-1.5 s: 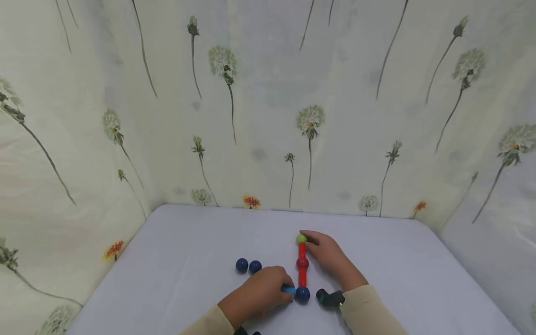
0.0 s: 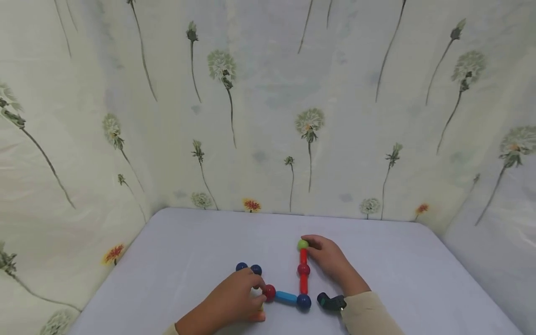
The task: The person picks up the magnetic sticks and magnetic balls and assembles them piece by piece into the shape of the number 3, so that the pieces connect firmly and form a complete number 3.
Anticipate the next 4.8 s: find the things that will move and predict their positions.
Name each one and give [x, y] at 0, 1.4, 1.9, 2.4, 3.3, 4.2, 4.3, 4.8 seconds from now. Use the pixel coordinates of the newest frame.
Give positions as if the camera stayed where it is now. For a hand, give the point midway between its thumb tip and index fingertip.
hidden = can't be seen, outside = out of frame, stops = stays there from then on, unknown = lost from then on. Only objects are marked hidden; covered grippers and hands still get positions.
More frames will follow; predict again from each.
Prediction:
yellow-green magnetic stick: hidden [252, 307] [253, 307] [252, 302] [262, 264] [275, 251] [277, 248] [282, 246]
left hand: [277, 293] [262, 307] [261, 306] [261, 300] [270, 263] [283, 250] [285, 248] [291, 245]

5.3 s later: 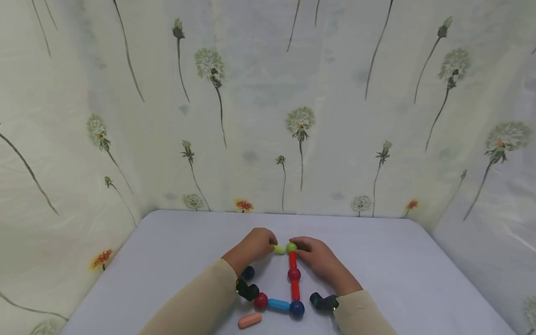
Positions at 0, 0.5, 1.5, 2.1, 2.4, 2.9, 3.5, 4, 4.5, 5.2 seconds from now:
dark blue magnetic ball: [249, 273] [249, 273] [249, 273] [249, 273] [249, 273] [248, 270] [250, 266] [253, 260] [257, 251] [260, 248]
left hand: [285, 245] [284, 243] [277, 256] [275, 271] [273, 274] [268, 274] [268, 269] [270, 262] [272, 252] [276, 248]

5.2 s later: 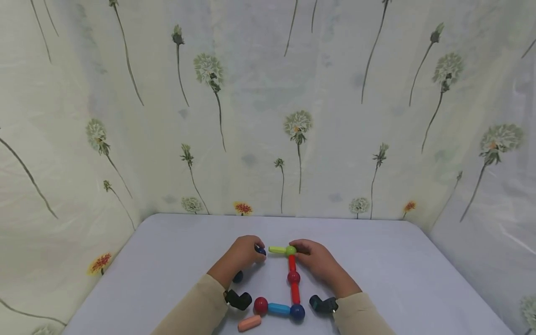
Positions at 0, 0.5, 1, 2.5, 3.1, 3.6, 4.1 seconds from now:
right hand: [301, 247] [302, 247] [301, 247] [300, 248] [305, 247] [305, 265] [303, 274]

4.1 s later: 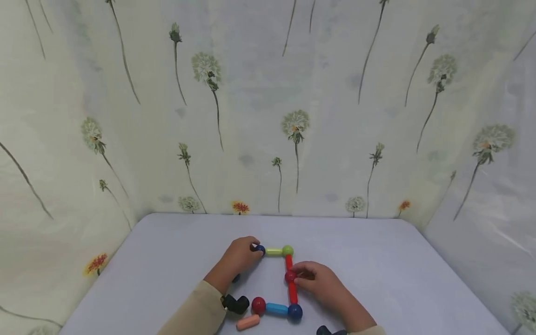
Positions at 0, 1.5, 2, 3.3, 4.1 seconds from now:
peach magnetic stick: [248, 322] hidden hidden [253, 308] [258, 286]
left hand: [272, 246] [273, 312] [271, 312] [274, 303] [277, 284]

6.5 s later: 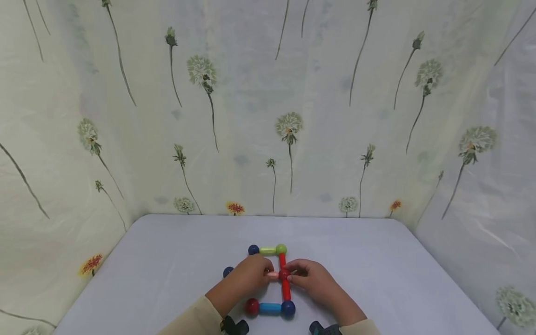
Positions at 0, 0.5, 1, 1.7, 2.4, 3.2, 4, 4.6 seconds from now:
dark blue magnetic ball: [229, 273] hidden hidden [232, 271] [243, 274] [249, 278] stops
left hand: [283, 273] [276, 264] [257, 262] [250, 270] [260, 273] [265, 277] stops

